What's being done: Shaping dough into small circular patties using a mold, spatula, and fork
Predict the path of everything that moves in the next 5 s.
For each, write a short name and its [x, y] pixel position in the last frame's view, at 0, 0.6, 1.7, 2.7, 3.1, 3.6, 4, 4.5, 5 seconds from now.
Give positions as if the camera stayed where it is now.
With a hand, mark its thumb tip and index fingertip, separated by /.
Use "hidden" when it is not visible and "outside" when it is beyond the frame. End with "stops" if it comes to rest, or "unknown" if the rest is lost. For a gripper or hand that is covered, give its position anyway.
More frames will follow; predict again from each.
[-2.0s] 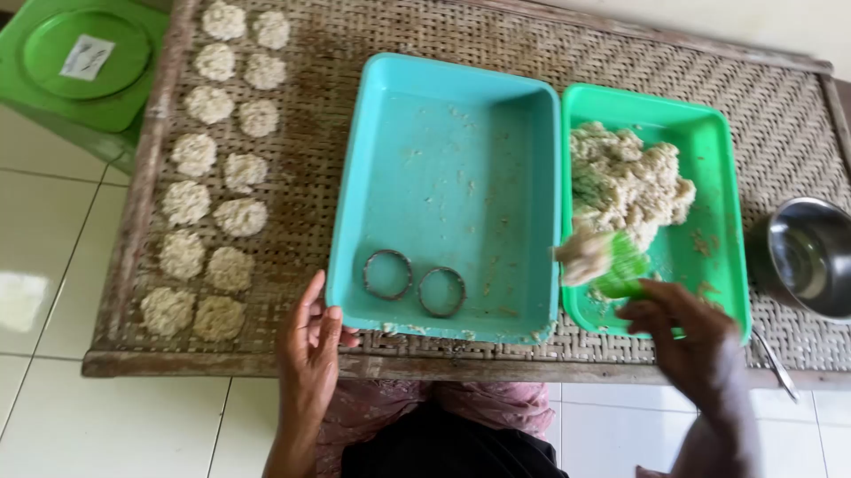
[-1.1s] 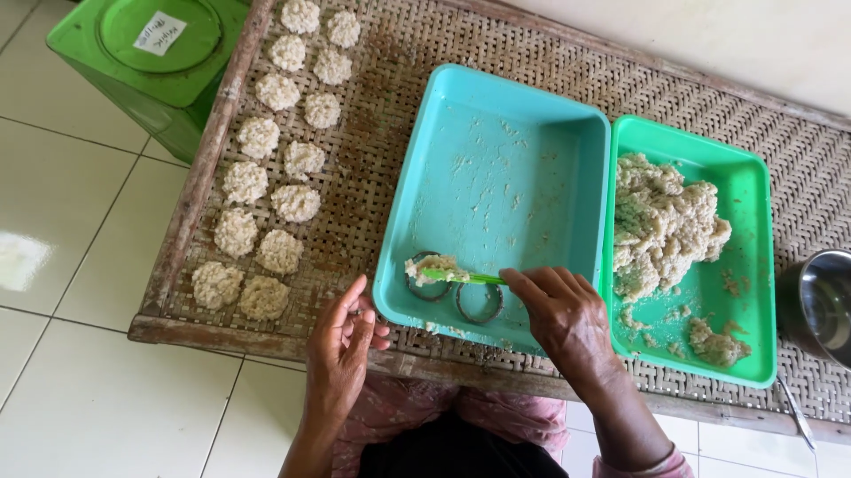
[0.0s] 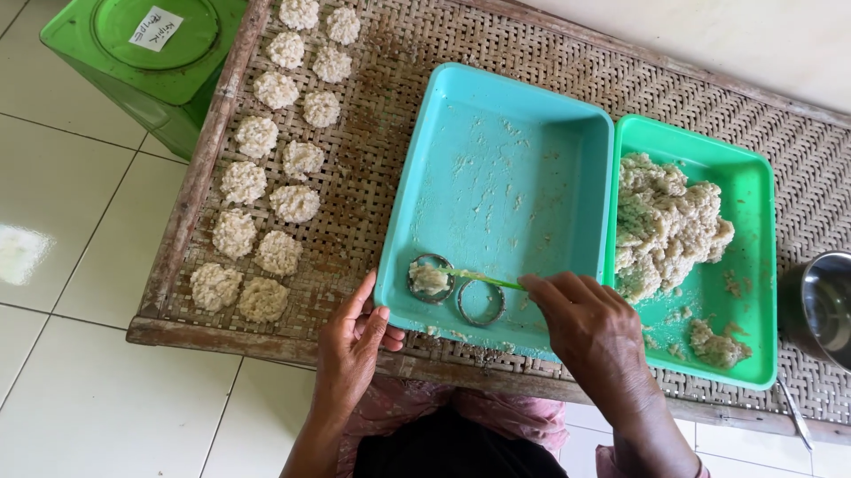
green plastic spatula: [497, 281] [495, 274] [827, 358] [744, 334] [751, 294] [717, 276] [683, 288] [699, 305] [546, 288]
metal fork: [793, 408] [793, 408] [765, 350] [638, 331] [564, 301] [475, 268] [458, 246] [439, 257] [432, 253]
metal fork: [793, 408] [793, 408] [765, 350] [638, 331] [564, 301] [475, 268] [458, 246] [439, 257] [432, 253]
small lump of dough: hidden hidden hidden hidden hidden hidden [626, 272] [632, 286] [487, 285]
left hand: [388, 316]/[372, 276] [390, 318]/[375, 277] [543, 353]/[567, 329] [598, 389]/[612, 363] [548, 351]/[541, 347] [456, 327]/[449, 315] [441, 318]/[431, 306] [431, 326]/[416, 318] [415, 325]/[408, 312]
right hand: [541, 296]/[528, 284] [553, 287]/[525, 265] [784, 380]/[800, 387] [609, 367]/[633, 360] [743, 343]/[692, 347] [717, 301]/[719, 284] [680, 310]/[671, 290] [690, 333]/[690, 308] [569, 303]/[552, 285]

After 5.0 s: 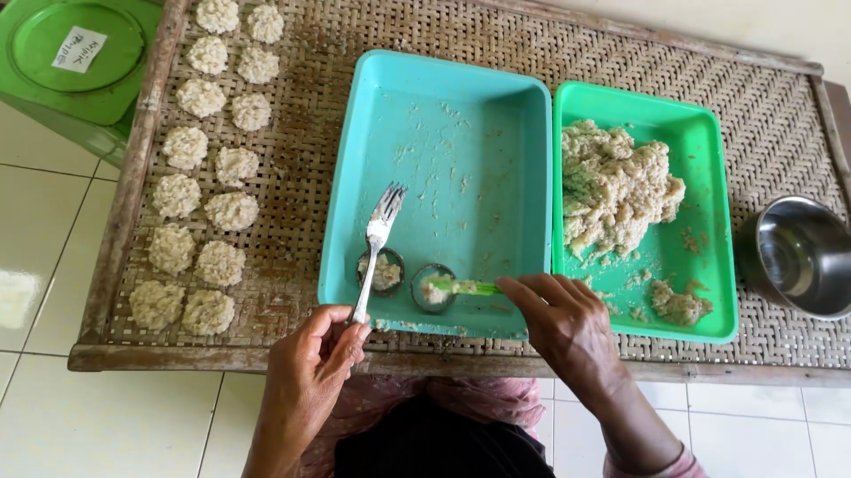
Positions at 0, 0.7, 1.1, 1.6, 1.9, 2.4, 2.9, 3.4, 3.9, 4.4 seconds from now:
green plastic spatula: [481, 288] [480, 289] [490, 280] [496, 284] [609, 259] [638, 287] stops
metal fork: [371, 263] [376, 266] [378, 270] [381, 272] [386, 273] [435, 302] [437, 318] [437, 337] [439, 334] hidden
metal fork: [371, 263] [376, 266] [378, 270] [381, 272] [386, 273] [435, 302] [437, 318] [439, 332] [452, 323] hidden
small lump of dough: [435, 288] [433, 287] [438, 284] [419, 281] [427, 280] stops
left hand: [366, 337]/[360, 324] [368, 338]/[364, 331] [367, 341]/[363, 333] [371, 342]/[363, 335] [378, 345]/[370, 343] [434, 367]/[427, 362] [425, 384]/[409, 388] [436, 353]/[439, 339] [442, 344]/[429, 324] [442, 348]/[449, 337]
right hand: [522, 295]/[503, 280] [523, 296]/[502, 283] [527, 292]/[503, 273] [525, 293]/[511, 276] [634, 275]/[624, 264] [451, 375]/[447, 357] [417, 385]/[407, 350] [438, 342]/[436, 326] [444, 337]/[444, 318] [465, 339]/[458, 337]

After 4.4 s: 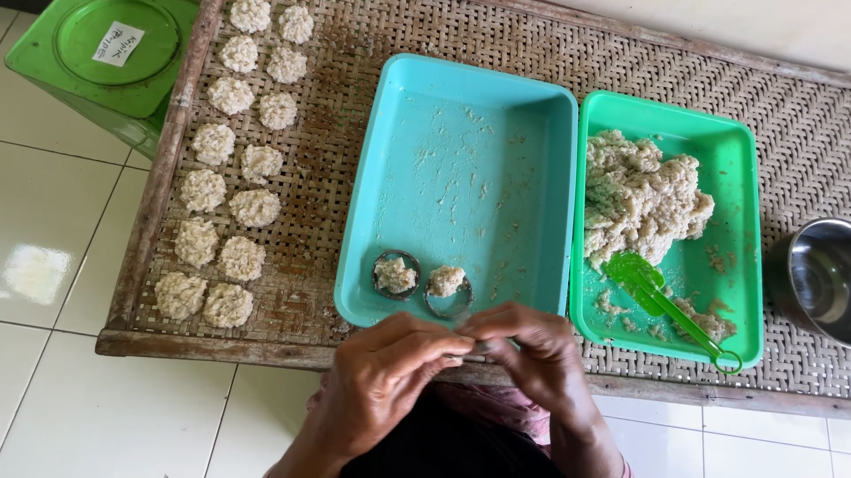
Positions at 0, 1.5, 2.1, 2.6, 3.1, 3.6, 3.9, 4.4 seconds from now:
metal fork: hidden [395, 309] [401, 320] [390, 316] [400, 318] [405, 326] [399, 319] [384, 317]
metal fork: hidden [545, 310] [534, 298] [517, 291] [525, 290] [534, 302] [521, 305] [529, 303]
left hand: [456, 354]/[463, 344] [394, 323]/[392, 310] [406, 335]/[401, 320] [382, 334]/[382, 322] [393, 333]/[393, 321] [402, 343]/[399, 335] [396, 336]/[391, 326] [377, 335]/[373, 327]
right hand: [479, 346]/[472, 344] [583, 324]/[590, 311] [564, 309]/[566, 299] [537, 302]/[541, 295] [550, 304]/[551, 298] [560, 314]/[559, 305] [541, 315]/[540, 307] [555, 312]/[553, 302]

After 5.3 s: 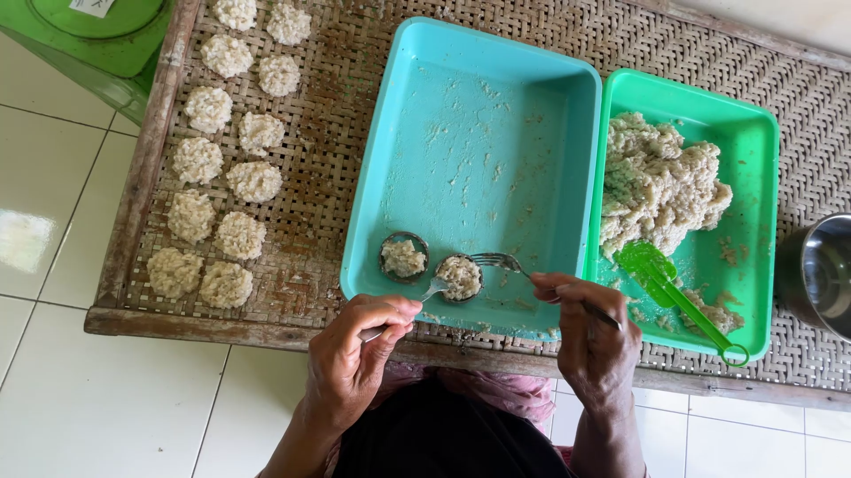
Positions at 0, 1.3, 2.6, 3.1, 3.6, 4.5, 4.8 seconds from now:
metal fork: [408, 307] [384, 300] [392, 305] [426, 311] [426, 306] [347, 279] [349, 277]
metal fork: [540, 281] [522, 275] [528, 291] [548, 288] [530, 292] [475, 253] [474, 249]
left hand: [407, 325]/[400, 318] [374, 322]/[372, 315] [382, 327]/[380, 320] [423, 328]/[419, 320] [419, 327]/[414, 320] [324, 309]/[327, 295] [320, 309]/[324, 295]
right hand: [565, 295]/[567, 290] [542, 288]/[545, 284] [549, 305]/[552, 297] [575, 298]/[576, 292] [553, 305]/[556, 299] [493, 262]/[493, 253] [491, 256]/[489, 242]

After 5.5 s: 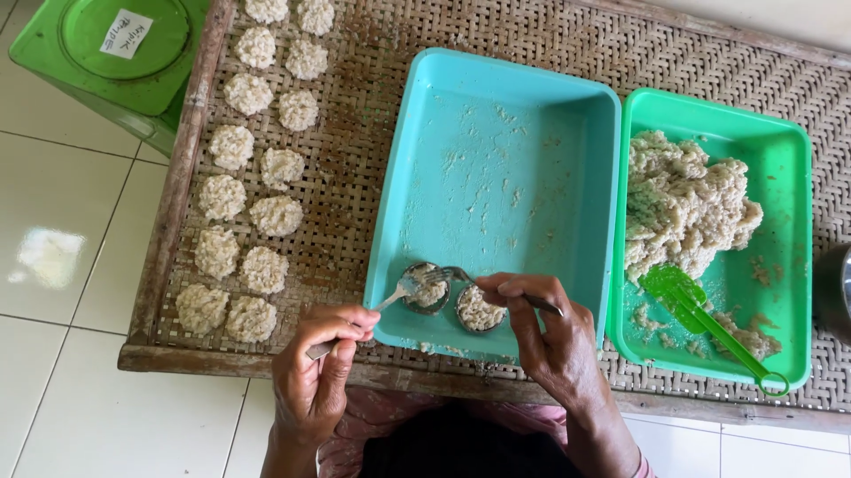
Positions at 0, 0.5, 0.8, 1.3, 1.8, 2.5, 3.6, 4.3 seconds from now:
metal fork: [372, 312] [374, 324] [357, 329] [353, 329] [366, 328] [379, 314] [371, 323] [370, 335]
metal fork: [489, 287] [490, 305] [484, 296] [468, 294] [483, 302] [492, 289] [503, 294] [480, 315]
left hand: [353, 343]/[356, 331] [354, 354]/[355, 344] [340, 360]/[341, 350] [330, 368]/[328, 358] [350, 362]/[351, 352] [365, 343]/[365, 334] [352, 355]/[350, 345] [349, 371]/[350, 360]
right hand: [506, 300]/[507, 291] [509, 316]/[509, 308] [503, 311]/[503, 299] [484, 306]/[485, 298] [503, 311]/[504, 301] [510, 303]/[515, 294] [521, 312]/[525, 304] [497, 334]/[497, 325]

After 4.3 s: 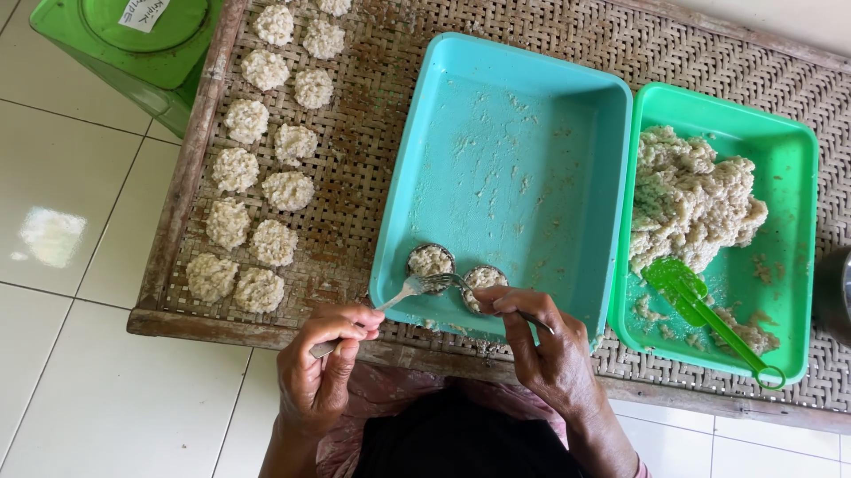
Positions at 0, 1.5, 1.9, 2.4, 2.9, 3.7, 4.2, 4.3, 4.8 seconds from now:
metal fork: [378, 309] [366, 300] [341, 304] [354, 305] [365, 306] [365, 307] [372, 304] [379, 303] [437, 317]
metal fork: [485, 295] [491, 268] [469, 267] [508, 281] [512, 274] [514, 270] [522, 283] [538, 272] [456, 331]
left hand: [356, 343]/[357, 333] [351, 328]/[353, 319] [316, 342]/[316, 332] [334, 339]/[332, 330] [343, 339]/[346, 330] [343, 339]/[341, 332] [353, 338]/[354, 328] [362, 337]/[359, 305] [460, 338]/[455, 314]
right hand: [502, 314]/[502, 304] [510, 282]/[512, 275] [488, 281]/[488, 276] [529, 289]/[526, 279] [539, 283]/[538, 274] [539, 282]/[540, 269] [534, 294]/[536, 285] [550, 296]/[551, 294] [467, 373]/[441, 357]

